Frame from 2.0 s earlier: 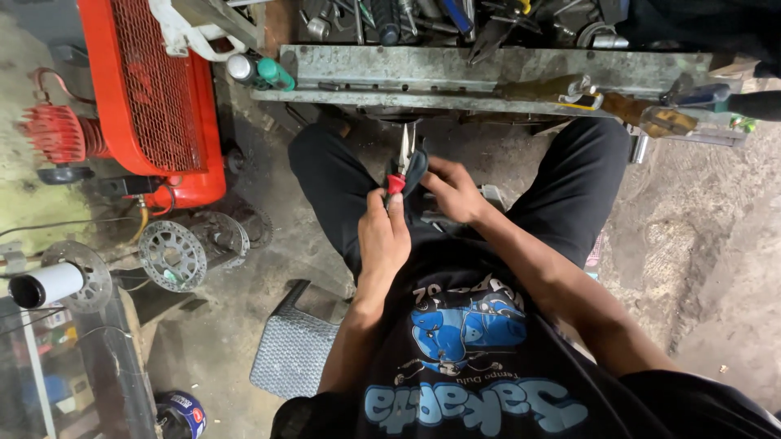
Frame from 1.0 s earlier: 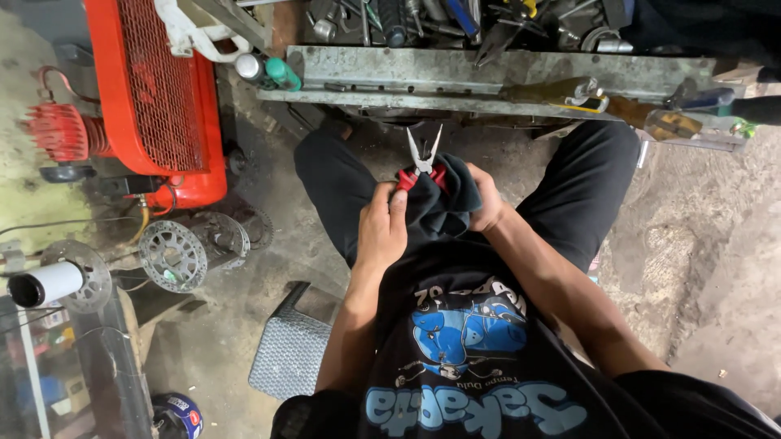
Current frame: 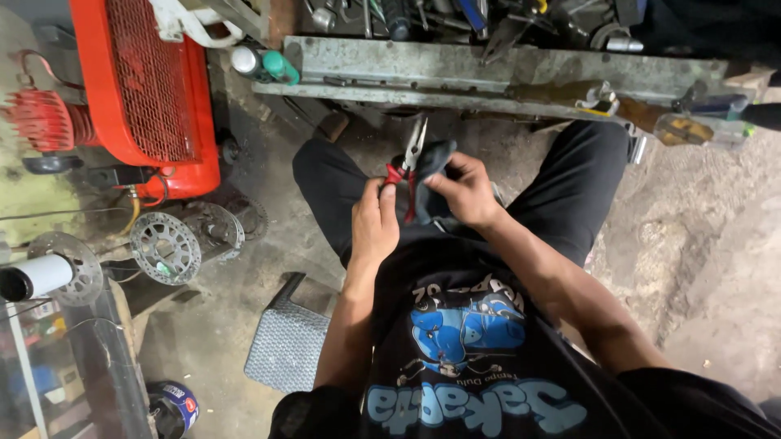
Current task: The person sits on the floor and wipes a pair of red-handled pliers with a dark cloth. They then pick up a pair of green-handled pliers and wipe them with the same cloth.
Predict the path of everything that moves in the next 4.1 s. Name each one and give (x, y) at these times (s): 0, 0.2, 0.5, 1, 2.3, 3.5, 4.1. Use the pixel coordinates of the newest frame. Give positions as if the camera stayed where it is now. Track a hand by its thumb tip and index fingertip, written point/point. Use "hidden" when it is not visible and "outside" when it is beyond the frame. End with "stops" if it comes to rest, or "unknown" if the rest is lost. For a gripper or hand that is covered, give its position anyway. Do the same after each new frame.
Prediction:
red-handled long-nose pliers: (404, 174) (416, 171) (426, 172) (394, 166) (346, 166) (412, 185) (409, 183)
dark cloth: (432, 173) (449, 178) (438, 206) (424, 191) (427, 193) (432, 165) (441, 168)
left hand: (391, 186)/(390, 183) (395, 185)/(392, 176) (403, 185)/(400, 180) (377, 183)/(378, 180) (358, 173)/(369, 176) (413, 191)/(418, 208) (403, 184)/(411, 205)
right hand: (427, 178)/(425, 169) (462, 156)/(442, 154) (459, 160)/(428, 178) (429, 175)/(422, 184) (427, 203)/(439, 202) (437, 187)/(438, 174) (442, 175)/(462, 177)

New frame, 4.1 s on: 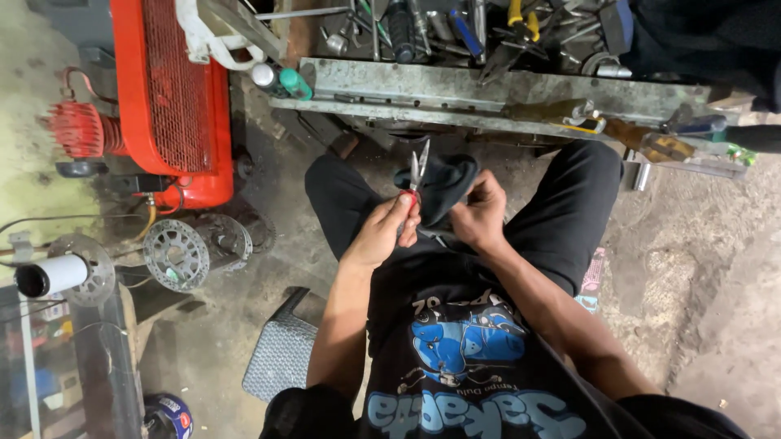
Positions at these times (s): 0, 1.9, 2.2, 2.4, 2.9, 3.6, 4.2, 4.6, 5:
red-handled long-nose pliers: (411, 196) (452, 199) (451, 200) (447, 203) (449, 198) (430, 215) (425, 232) (419, 214) (418, 185)
dark cloth: (442, 183) (459, 162) (454, 160) (456, 160) (469, 158) (504, 172) (451, 215) (442, 201) (435, 178)
right hand: (443, 190)/(462, 192) (471, 164)/(474, 133) (469, 167)/(472, 136) (471, 169)/(472, 141) (484, 157)/(480, 151) (522, 170)/(508, 161) (445, 221)/(450, 214) (445, 231)/(451, 212) (437, 204)/(449, 189)

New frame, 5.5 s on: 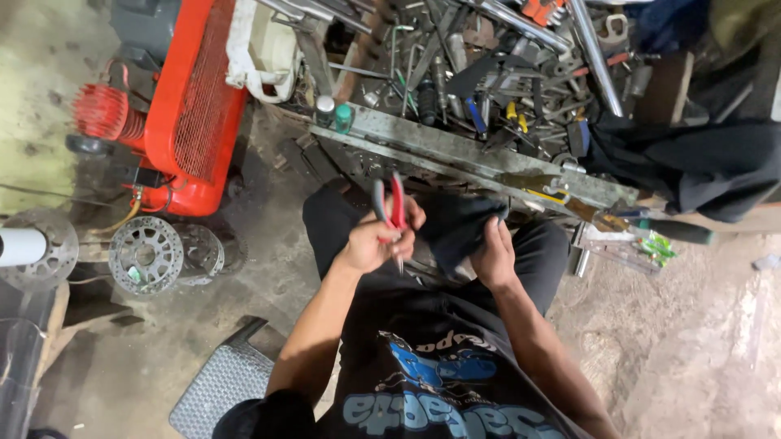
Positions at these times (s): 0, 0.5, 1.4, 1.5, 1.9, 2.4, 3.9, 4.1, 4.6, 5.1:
red-handled long-nose pliers: (393, 219) (419, 255) (423, 234) (420, 229) (397, 211) (402, 224) (403, 212) (414, 192) (529, 88) (509, 102)
dark cloth: (459, 227) (449, 223) (445, 223) (440, 218) (445, 184) (495, 176) (503, 209) (483, 210) (464, 217) (469, 220)
left hand: (390, 230)/(409, 212) (402, 252)/(426, 280) (418, 253)/(412, 260) (415, 254)/(412, 261) (391, 230)/(398, 249) (390, 240)/(392, 250) (388, 229)/(390, 245) (386, 207)/(390, 225) (503, 108)/(479, 110) (491, 109)/(468, 108)
right hand: (490, 219)/(476, 219) (450, 233)/(448, 232) (442, 258)/(441, 234) (446, 253)/(436, 234) (452, 206)/(453, 196) (493, 204)/(493, 182) (541, 194)/(520, 182) (506, 204)/(489, 202) (483, 209)/(469, 211) (489, 210)/(471, 207)

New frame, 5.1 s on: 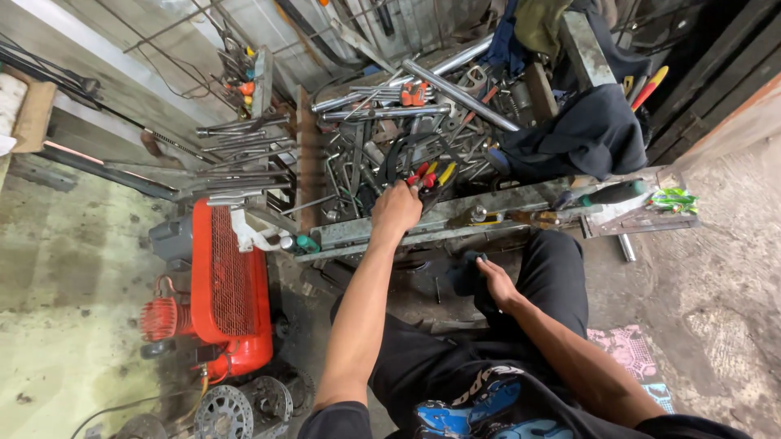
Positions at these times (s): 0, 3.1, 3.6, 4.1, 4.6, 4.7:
red-handled long-nose pliers: (422, 178) (409, 189) stops
dark cloth: (467, 274) hidden hidden (443, 274) (429, 291) (423, 285)
green-handled pliers: hidden (198, 85) (125, 87) (269, 229) (384, 301) (390, 301)
left hand: (416, 187)/(403, 193) (197, 113)/(191, 105) (87, 80)/(78, 75) (228, 227)/(222, 217) (376, 284)/(374, 279) (381, 285)/(380, 281)

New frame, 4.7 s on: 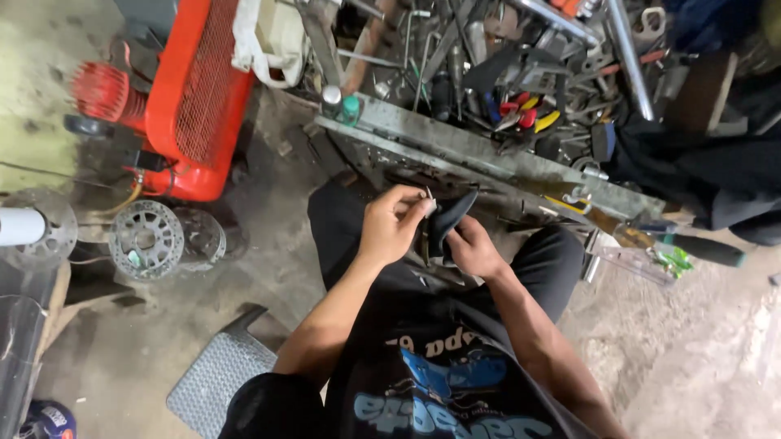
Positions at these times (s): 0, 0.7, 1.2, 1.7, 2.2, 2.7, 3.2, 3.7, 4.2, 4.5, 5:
dark cloth: (448, 221) (444, 237) (443, 242) (461, 249) (443, 251) (452, 258) (452, 215) (454, 227) (455, 252) (477, 243) (455, 242)
green-handled pliers: (426, 227) (419, 233) (427, 248) (423, 240) (427, 248) (421, 230) (428, 216) (431, 212) (392, 194) (403, 198) (384, 215)
left hand: (426, 205)/(424, 198) (412, 218)/(417, 205) (424, 231)/(426, 220) (411, 223)/(415, 211) (422, 232)/(423, 217) (415, 218)/(416, 198) (434, 213)/(420, 202) (437, 211)/(426, 196) (364, 183)/(354, 176) (374, 182)/(364, 170) (356, 191)/(358, 178)
right hand: (444, 230)/(434, 228) (438, 243)/(428, 245) (440, 247)/(429, 248) (457, 249)/(447, 255) (442, 252)/(432, 254) (445, 255)/(436, 258) (434, 233)/(436, 219) (445, 240)/(442, 234) (468, 258)/(468, 261) (491, 242)/(480, 242) (464, 238)/(457, 242)

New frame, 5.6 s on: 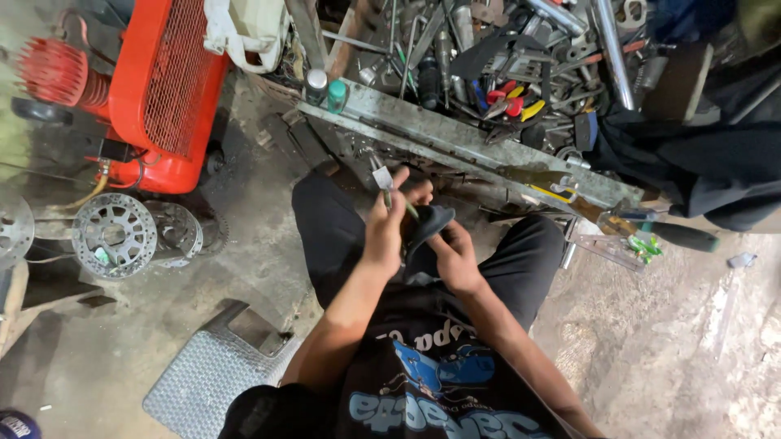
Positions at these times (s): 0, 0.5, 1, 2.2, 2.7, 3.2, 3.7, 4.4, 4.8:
dark cloth: (427, 227) (438, 213) (442, 203) (493, 247) (559, 296) (552, 274) (447, 214) (443, 212) (446, 207)
green-handled pliers: (390, 195) (395, 211) (449, 243) (460, 262) (490, 315) (497, 292) (427, 245) (427, 232) (447, 232)
left hand: (395, 192)/(402, 173) (410, 225)/(399, 213) (435, 241)/(450, 264) (446, 262)/(447, 279) (476, 312)/(474, 333) (478, 285)/(483, 315) (415, 236)/(424, 254) (413, 233)/(424, 250) (429, 227)/(449, 246)
right hand: (428, 232)/(421, 222) (449, 213)/(441, 213) (463, 199)/(456, 212) (509, 248)/(496, 244) (582, 305)/(566, 283) (578, 283)/(560, 250) (450, 224)/(448, 221) (446, 208)/(436, 213) (462, 209)/(447, 206)

